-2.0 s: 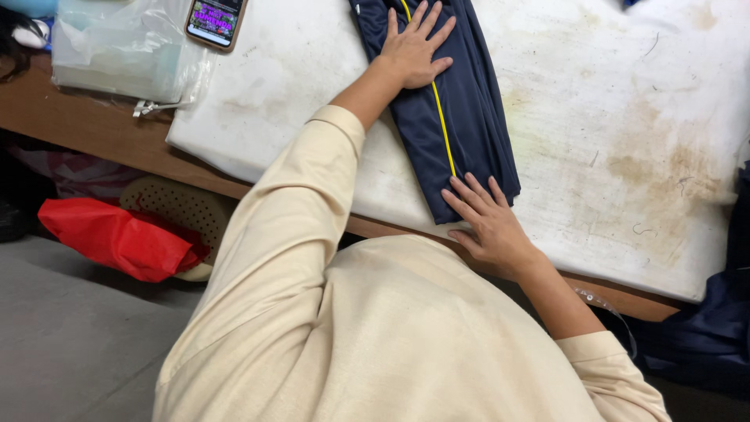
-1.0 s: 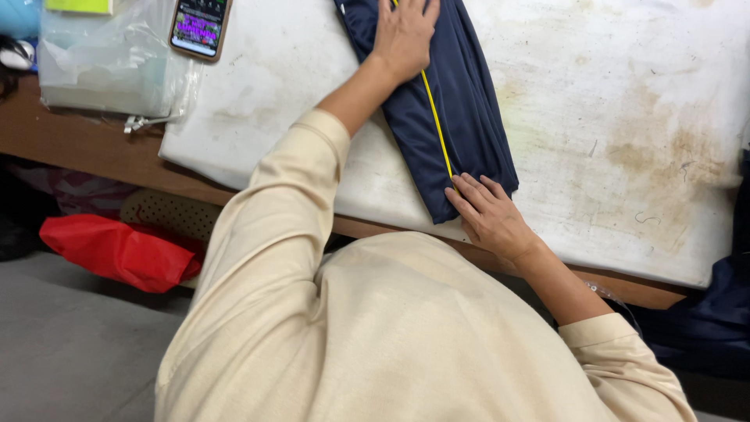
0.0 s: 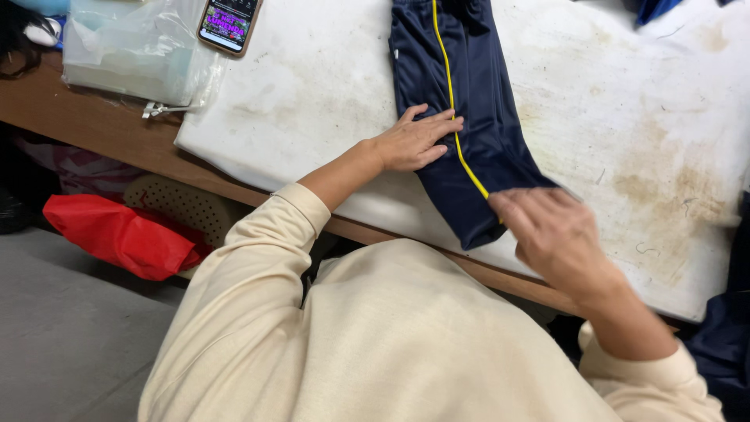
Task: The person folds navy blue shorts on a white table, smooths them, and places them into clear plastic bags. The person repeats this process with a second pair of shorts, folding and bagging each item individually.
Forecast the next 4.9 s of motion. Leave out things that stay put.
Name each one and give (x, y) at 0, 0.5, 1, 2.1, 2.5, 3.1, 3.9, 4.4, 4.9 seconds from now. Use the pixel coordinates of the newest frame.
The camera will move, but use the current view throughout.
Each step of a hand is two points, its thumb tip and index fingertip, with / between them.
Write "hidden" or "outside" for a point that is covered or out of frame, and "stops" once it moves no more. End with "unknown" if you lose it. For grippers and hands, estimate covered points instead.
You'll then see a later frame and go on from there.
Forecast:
navy blue shorts with yellow stripe: (463, 111) (470, 71) (465, 68) (456, 67) (451, 65) outside (457, 58) (458, 67) (462, 69)
left hand: (443, 149)/(460, 131) (420, 97)/(444, 104) (441, 43)/(423, 39) outside outside (478, 12)/outside (432, 135)/(456, 111) (423, 130)/(456, 118) (426, 131)/(457, 120)
right hand: (521, 219)/(494, 196) outside outside outside unknown

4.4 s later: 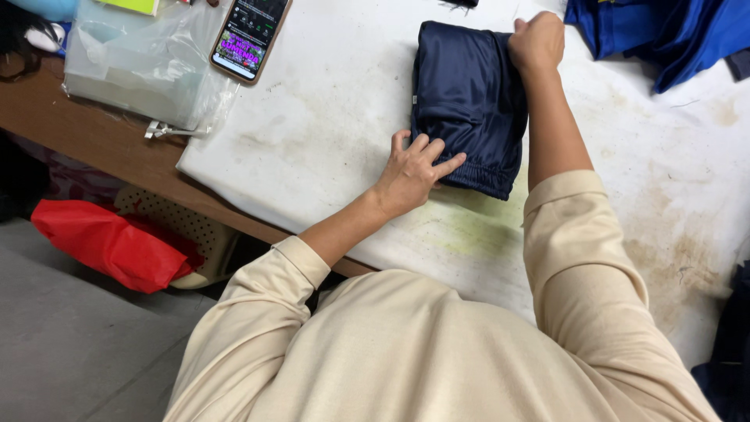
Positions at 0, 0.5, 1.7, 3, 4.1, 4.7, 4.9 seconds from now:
navy blue shorts with yellow stripe: (469, 105) (473, 108) (473, 111) (473, 100) (474, 169) (468, 173) (464, 172)
left hand: (429, 165)/(463, 157) (432, 167)/(464, 160) (474, 89)/(465, 47) (431, 152)/(401, 119) (459, 139)/(427, 114) (461, 93)/(438, 81) (424, 119)/(414, 127)
right hand: (512, 7)/(526, 22) (507, 24)/(521, 34) (528, 20)/(539, 44) (449, 183)/(455, 146) (529, 86)/(548, 82) (538, 129)/(542, 150) (519, 189)/(527, 209)

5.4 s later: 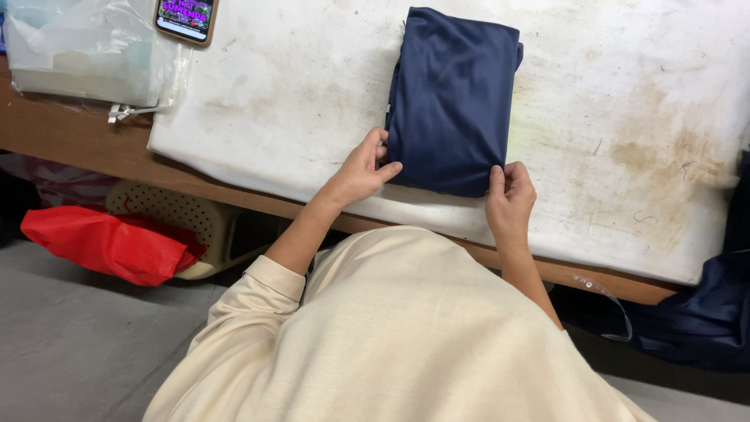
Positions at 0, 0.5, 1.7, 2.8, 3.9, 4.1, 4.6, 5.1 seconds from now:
navy blue shorts with yellow stripe: (452, 102) (452, 104) (454, 67) (468, 132) (450, 145) (453, 140) (460, 135) (459, 126)
left hand: (401, 162)/(396, 143) (414, 92)/(371, 64) (463, 109)/(463, 99) (432, 89)/(433, 58) (464, 68)/(451, 71) (461, 63)/(462, 65) (411, 140)/(374, 117) (410, 114)/(389, 107)
right hand: (497, 165)/(497, 181) (510, 81)/(527, 82) outside (546, 148)/(558, 141) (476, 101)/(480, 97) (472, 104)/(474, 104) (506, 88)/(550, 47) (456, 167)/(472, 123)

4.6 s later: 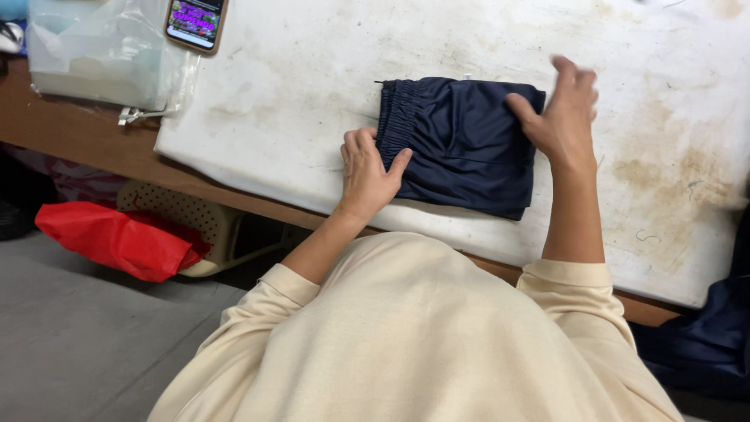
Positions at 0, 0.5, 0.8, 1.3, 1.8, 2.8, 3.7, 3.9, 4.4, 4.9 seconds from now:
navy blue shorts with yellow stripe: (461, 145) (459, 137) (463, 139) (461, 143) (461, 142) (412, 100) (415, 95) (424, 92) (427, 98) (427, 98)
left hand: (412, 149)/(376, 125) (411, 124)/(390, 116) (407, 168)/(385, 167) (401, 191)/(381, 164) (409, 193)/(391, 133) (417, 113)/(403, 65) (475, 162)/(479, 123) (481, 157)/(483, 122) (164, 66)/(144, 52) (159, 56)/(155, 56)
right hand: (509, 100)/(554, 60) (455, 177)/(472, 134) (483, 196)/(484, 182) (486, 199)/(479, 193) (484, 200)/(475, 191) (483, 117)/(497, 109) (473, 86)/(476, 90) (477, 79)/(493, 62) (483, 114)/(480, 115) (460, 116)/(459, 117)

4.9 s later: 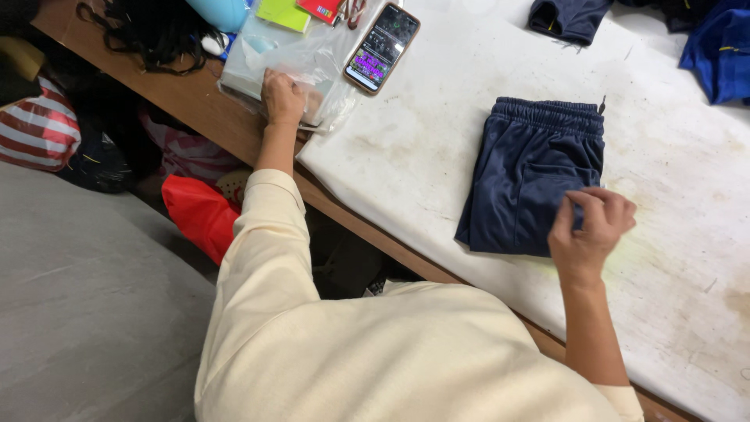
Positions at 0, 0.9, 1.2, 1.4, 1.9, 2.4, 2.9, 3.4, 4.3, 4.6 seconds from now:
navy blue shorts with yellow stripe: (536, 178) (536, 208) (538, 220) (581, 253) (611, 291) (549, 243) (567, 210) (567, 201) (595, 201) (595, 190)
clear plastic bag: hidden hidden outside (472, 46) (541, 113) (536, 95) (563, 95) (571, 80) (565, 82) (567, 76)
left hand: (301, 80)/(298, 79) outside outside (497, 143)/(496, 145) (514, 185)/(509, 182) (491, 172)/(514, 142) (488, 160)/(522, 130) (511, 140)/(543, 111) (506, 154)/(528, 114) (518, 155)/(546, 112)
right hand: (564, 200)/(564, 201) (569, 185)/(579, 193) (581, 211)/(593, 205) (627, 253)/(650, 239) (638, 245)/(640, 225) (552, 191)/(552, 168) (592, 153)/(629, 142) (609, 145)/(643, 138) (533, 182)/(556, 159) (551, 168)/(556, 155)

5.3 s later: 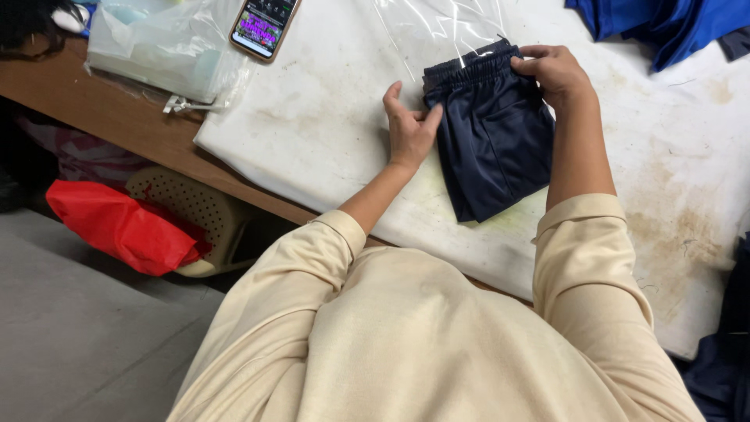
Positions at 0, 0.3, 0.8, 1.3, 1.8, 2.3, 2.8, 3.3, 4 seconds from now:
navy blue shorts with yellow stripe: (490, 131) (486, 145) (483, 146) (477, 147) (450, 103) (443, 98) (463, 179) (461, 181) (456, 178)
clear plastic bag: (443, 29) (442, 34) (464, 38) (461, 46) (391, 17) (379, 12) (495, 70) (489, 73) (479, 82)
left hand: (440, 110)/(401, 79) (442, 90)/(410, 75) (467, 90)/(417, 55) (441, 109)/(430, 104) (393, 90)/(407, 87) (387, 102)/(398, 93) (411, 156)/(413, 155) (292, 58)/(266, 29) (424, 135)/(421, 127)
right hand: (506, 57)/(508, 48) (498, 77)/(513, 70) (495, 78)/(509, 76) (493, 152)/(521, 107) (436, 128)/(432, 93) (453, 42)/(453, 26) (512, 148)/(528, 165) (517, 163)/(518, 160) (488, 152)/(500, 148)

